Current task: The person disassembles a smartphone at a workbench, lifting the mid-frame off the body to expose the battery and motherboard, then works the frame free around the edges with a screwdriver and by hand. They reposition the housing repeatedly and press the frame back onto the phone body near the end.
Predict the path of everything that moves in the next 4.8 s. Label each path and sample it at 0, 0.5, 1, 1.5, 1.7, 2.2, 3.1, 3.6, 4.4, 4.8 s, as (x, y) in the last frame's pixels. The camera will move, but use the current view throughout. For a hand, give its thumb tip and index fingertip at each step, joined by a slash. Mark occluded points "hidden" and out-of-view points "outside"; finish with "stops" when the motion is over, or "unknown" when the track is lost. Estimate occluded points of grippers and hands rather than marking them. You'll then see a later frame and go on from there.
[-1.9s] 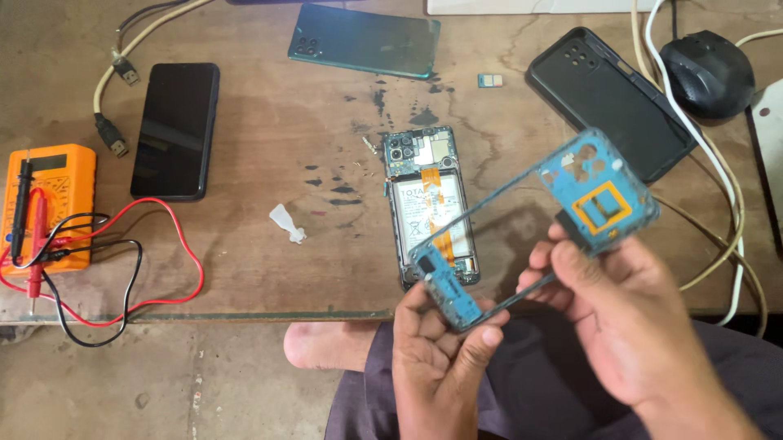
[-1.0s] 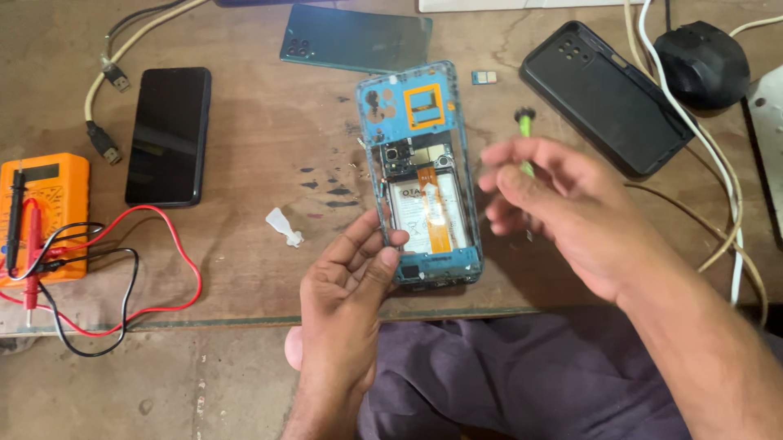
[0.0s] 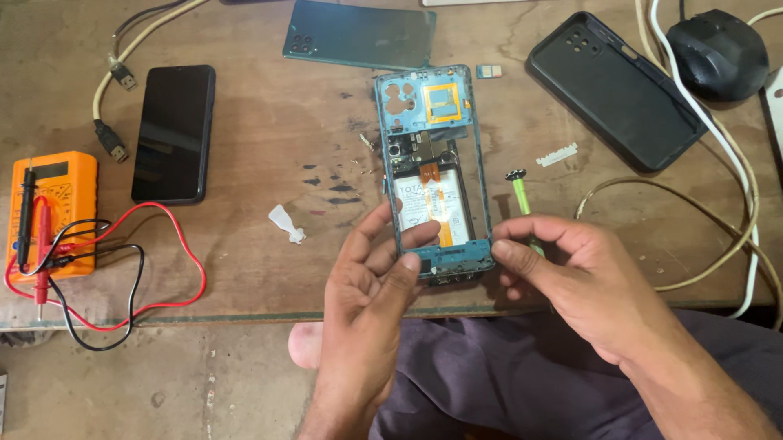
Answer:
blue phone mid-frame: (434, 172) (414, 164) (362, 340) (415, 187) (441, 159) (422, 176) (413, 167) (434, 187) (448, 189) (439, 173)
green screwdriver: (527, 216) (531, 214) (521, 233) (530, 231) (525, 229) (510, 229) (516, 223) (524, 230) (544, 213) (533, 222)
left hand: (414, 257)/(395, 202) (410, 269)/(389, 210) (412, 268)/(398, 227) (425, 282)/(419, 277) (424, 265)/(425, 265) (414, 261)/(420, 263) (395, 247)/(410, 256) (429, 267)/(431, 269) (436, 240)/(396, 195) (438, 263)/(418, 223)
right hand: (503, 248)/(487, 238) (507, 264)/(498, 249) (491, 290)/(482, 273) (507, 263)/(493, 247) (502, 250)/(489, 241) (493, 260)/(474, 247) (503, 256)/(485, 248) (499, 257)/(489, 233) (525, 228)/(508, 198) (509, 249)/(496, 212)

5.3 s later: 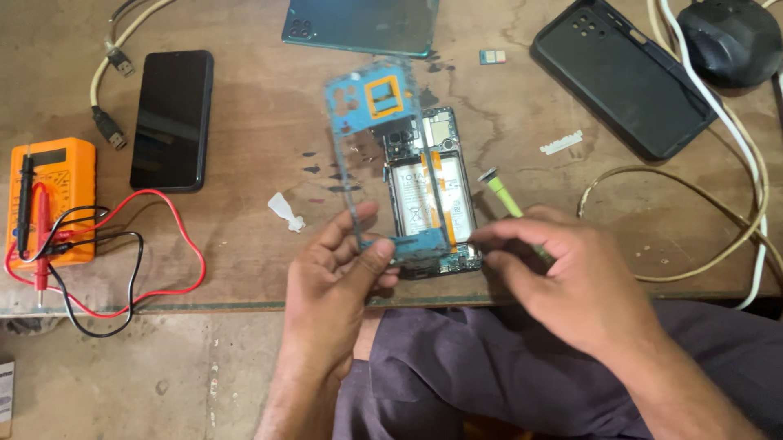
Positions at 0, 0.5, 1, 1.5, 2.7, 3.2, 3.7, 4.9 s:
blue phone mid-frame: (387, 163) (419, 182) (432, 185) (432, 183) (415, 230) (424, 231) (428, 237) (430, 248)
green screwdriver: (516, 215) (500, 229) (524, 222) (529, 219) (505, 225) (507, 228) (525, 240) (530, 245)
left hand: (387, 247)/(374, 209) (413, 264)/(399, 221) (427, 266)/(410, 224) (433, 260)/(411, 221) (445, 308)/(427, 305) (446, 307)/(429, 310) (449, 316)/(434, 313) (449, 324)/(434, 322)
right hand: (492, 254)/(482, 228) (484, 268)/(478, 249) (508, 250)/(493, 227) (499, 248)/(491, 224) (493, 266)/(487, 240) (500, 264)/(492, 241) (510, 270)/(506, 248) (511, 278)/(507, 256)

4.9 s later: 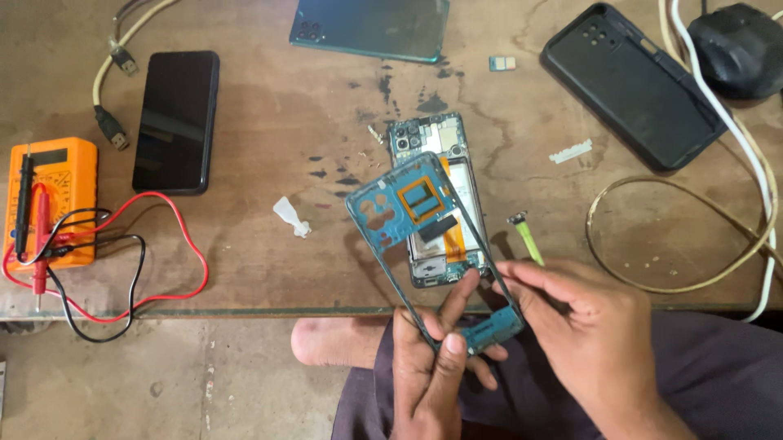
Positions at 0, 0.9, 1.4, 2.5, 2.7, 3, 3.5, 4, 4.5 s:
blue phone mid-frame: (434, 253) (433, 255) (362, 283) (368, 276) (363, 257) (403, 204) (444, 192) (441, 198) (440, 199)
green screwdriver: (535, 252) (529, 252) (528, 257) (518, 257) (557, 249) (552, 247) (538, 248) stops
left hand: (453, 330)/(437, 329) (450, 333)/(437, 330) (389, 353)/(382, 340) (397, 346)/(385, 334) (398, 331)/(393, 323) (425, 285)/(411, 278) (440, 258)/(420, 215) (441, 262)/(417, 220) (441, 258)/(405, 210)
right hand: (515, 285)/(512, 262) (508, 285)/(505, 261) (473, 281)/(496, 269) (477, 277)/(488, 262) (514, 280)/(520, 253) (524, 284)/(515, 259) (511, 287)/(498, 257) (508, 291)/(499, 255) (506, 292)/(498, 253)

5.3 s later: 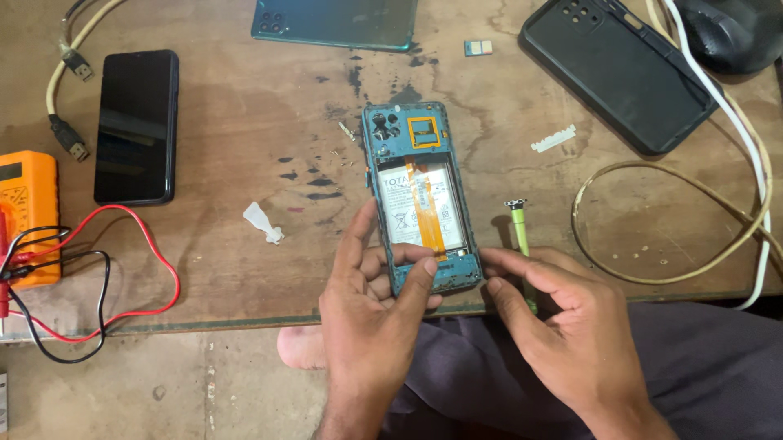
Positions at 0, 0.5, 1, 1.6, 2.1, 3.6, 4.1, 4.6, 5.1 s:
blue phone mid-frame: (422, 198) (420, 196) (417, 200) (419, 191) (414, 193) (413, 198) (422, 241) (436, 227) (436, 221)
opened phone body with battery: (420, 199) (420, 199) (416, 203) (418, 194) (414, 196) (413, 202) (422, 241) (437, 218) (437, 212)
green screwdriver: (522, 244) (508, 244) (503, 238) (517, 237) (517, 236) (529, 234) (545, 226) (574, 203) (582, 198)
left hand: (428, 264)/(367, 206) (427, 267)/(372, 204) (423, 276)/(378, 234) (421, 265)/(370, 218) (402, 207)/(327, 153) (391, 198)/(354, 132) (335, 199)/(342, 184) (402, 236)/(352, 209) (434, 242)/(421, 211)
right hand: (494, 285)/(488, 246) (473, 284)/(476, 260) (474, 278)/(478, 260) (475, 278)/(484, 230) (483, 269)/(486, 233) (499, 269)/(498, 232) (526, 260)/(522, 226) (531, 240)/(530, 208) (540, 234)/(540, 206)

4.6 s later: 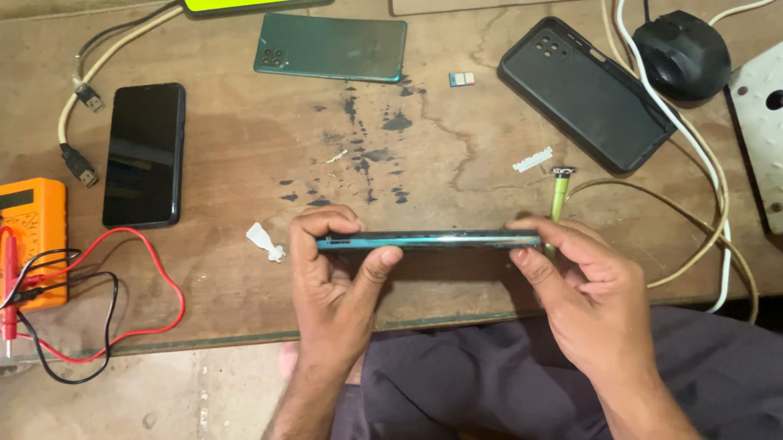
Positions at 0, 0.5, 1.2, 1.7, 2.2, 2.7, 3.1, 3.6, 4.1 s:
blue phone mid-frame: (428, 243) (428, 237) (435, 253) (434, 254) (438, 261) (435, 258) (444, 245) (442, 242) (449, 253)
opened phone body with battery: (428, 235) (428, 228) (435, 249) (434, 250) (438, 258) (435, 255) (444, 245) (442, 242) (449, 253)
green screwdriver: (555, 218) (563, 213) (598, 207) (602, 199) (597, 196) (617, 190) (566, 210) (575, 216) (577, 230)
left hand: (396, 252)/(348, 227) (426, 257)/(414, 228) (496, 223)/(482, 209) (496, 219)/(478, 205) (504, 226)/(485, 208) (493, 213)/(475, 210) (485, 201)/(483, 195) (494, 195)/(496, 188) (497, 200)/(497, 189)
right hand: (518, 254)/(516, 223) (526, 248)/(525, 221) (539, 218)/(551, 206) (542, 218)/(556, 210) (540, 218)/(554, 211) (572, 213)/(568, 204) (552, 238)/(545, 216) (546, 244)/(544, 221) (545, 269)/(548, 230)

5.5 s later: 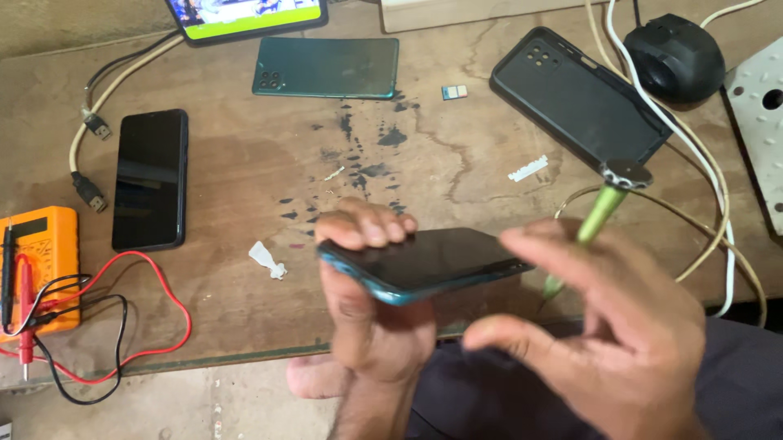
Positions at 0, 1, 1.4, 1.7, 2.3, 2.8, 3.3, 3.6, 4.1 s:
blue phone mid-frame: (422, 279) (450, 255) (442, 256) (450, 261) (453, 274) (456, 285) (455, 285) (467, 279) (446, 217)
opened phone body with battery: (425, 259) (450, 246) (441, 248) (450, 250) (452, 258) (455, 264) (454, 261) (463, 259) (446, 213)
green screwdriver: (589, 229) (582, 210) (592, 229) (589, 225) (563, 232) (545, 227) (541, 232) (594, 195) (558, 194)
left hand: (337, 297)/(359, 247) (415, 271)/(381, 245) (439, 270)/(420, 251) (439, 272)/(430, 259) (446, 274)/(427, 261) (446, 284)/(433, 273) (444, 288)/(424, 274) (439, 279)/(392, 249) (393, 195)/(388, 174)
right hand: (485, 321)/(522, 243) (538, 253)/(540, 217) (531, 253)/(544, 222) (536, 256)/(546, 232) (532, 282)/(521, 246) (526, 272)/(515, 243) (538, 272)/(512, 249) (599, 251)/(570, 217) (524, 245)/(531, 172)

